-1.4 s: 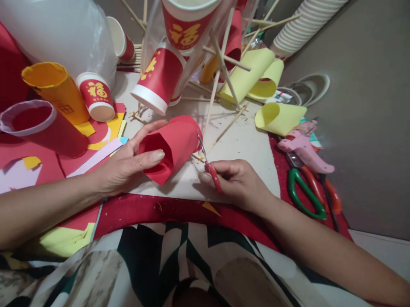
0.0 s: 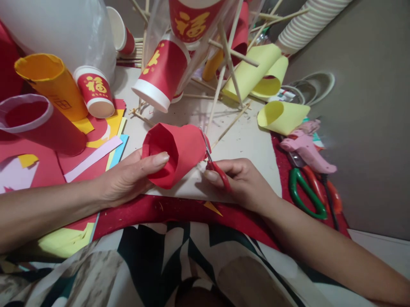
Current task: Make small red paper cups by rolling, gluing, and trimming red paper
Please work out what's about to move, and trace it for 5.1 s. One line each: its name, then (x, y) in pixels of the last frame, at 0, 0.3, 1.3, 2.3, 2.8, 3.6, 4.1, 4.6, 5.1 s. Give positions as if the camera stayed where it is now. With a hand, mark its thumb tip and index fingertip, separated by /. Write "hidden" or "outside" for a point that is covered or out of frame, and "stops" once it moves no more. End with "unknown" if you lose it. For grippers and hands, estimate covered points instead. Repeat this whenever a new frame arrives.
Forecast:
red paper cup: (174, 153) (174, 154) (173, 154) (173, 147) (174, 149) (172, 149) (172, 151) (172, 151) (175, 143)
left hand: (175, 154)/(196, 148) (176, 153)/(194, 147) (168, 150)/(188, 147) (169, 155)/(175, 126) (173, 160)/(179, 141) (170, 156)/(177, 121) (172, 162)/(177, 126) (168, 154)/(178, 129) (166, 159)/(182, 141)

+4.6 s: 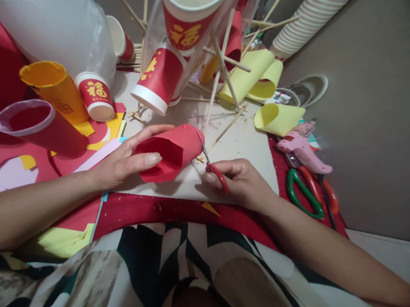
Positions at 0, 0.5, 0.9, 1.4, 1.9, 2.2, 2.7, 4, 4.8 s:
left hand: (165, 156)/(175, 131) (163, 160)/(179, 143) (156, 145)/(170, 126) (155, 148)/(173, 131) (153, 147)/(173, 131) (150, 147)/(171, 128) (151, 147)/(168, 125) (151, 148)/(171, 130) (152, 147)/(174, 148)

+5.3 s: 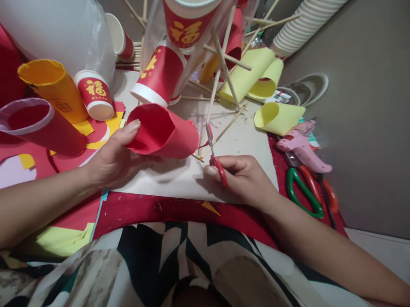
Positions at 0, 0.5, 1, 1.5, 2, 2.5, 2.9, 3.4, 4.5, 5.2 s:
red paper cup: (163, 132) (167, 168) (181, 165) (181, 165) (181, 165) (181, 165) (181, 165) (181, 165) (119, 186) (145, 167)
small red-handled scissors: (214, 159) (218, 156) (236, 188) (231, 202) (255, 225) (298, 222) (300, 208) (284, 189) (198, 174) (193, 178)
thin red paper strip: (203, 146) (202, 143) (197, 175) (154, 236) hidden hidden hidden hidden hidden hidden
left hand: (140, 119)/(159, 126) (163, 152)/(162, 133) (202, 187)/(216, 138) (212, 202)/(227, 198) unknown
right hand: (198, 171)/(225, 185) (200, 169)/(224, 182) (212, 214)/(236, 215) (216, 245)/(247, 230) (249, 294)/(261, 256) (304, 283)/(253, 237) (289, 257)/(246, 223) (266, 220)/(236, 208) (200, 184)/(205, 173) (202, 185)/(203, 186)

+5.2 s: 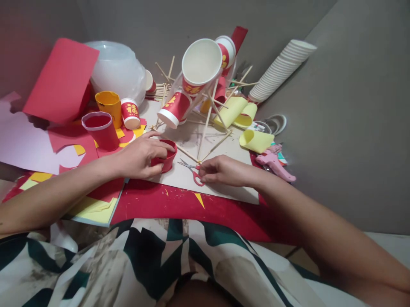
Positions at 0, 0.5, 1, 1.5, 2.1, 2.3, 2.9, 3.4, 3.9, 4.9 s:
red paper cup: (167, 155) (168, 156) (160, 157) (157, 164) (155, 167) (154, 168) (165, 163) (168, 159) (159, 126) (181, 88)
left hand: (165, 165)/(162, 167) (164, 167)/(163, 170) (162, 165)/(165, 115) (146, 171)/(159, 167) (147, 154)/(163, 136) (146, 152)/(162, 134) (152, 148)/(166, 136) (173, 162)/(182, 132) (163, 130)/(167, 117) (202, 97)/(171, 62)
right hand: (201, 178)/(202, 180) (177, 161)/(176, 159) (175, 162)/(170, 149) (153, 172)/(142, 148) (156, 167)/(143, 151) (156, 170)/(141, 153) (160, 151)/(154, 140) (155, 136)/(155, 123) (183, 118)/(183, 94) (213, 117)/(179, 114)

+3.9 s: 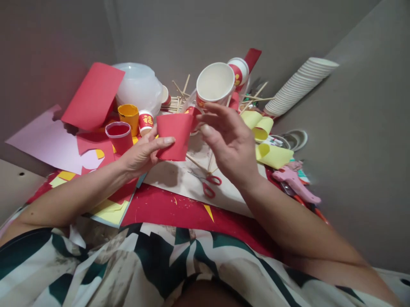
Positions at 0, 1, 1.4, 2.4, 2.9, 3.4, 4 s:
red paper cup: (174, 136) (196, 106) (208, 128) (226, 151) (217, 147) (225, 147) (219, 143)
left hand: (177, 140)/(181, 128) (216, 115)/(189, 83) (228, 148)/(202, 102) (234, 174)/(225, 162) unknown
right hand: (197, 131)/(198, 110) (225, 133)/(194, 127) (224, 134)/(195, 138) (239, 139)/(220, 147) (249, 133)/(223, 141) (247, 134)/(221, 138) (235, 135)/(211, 134)

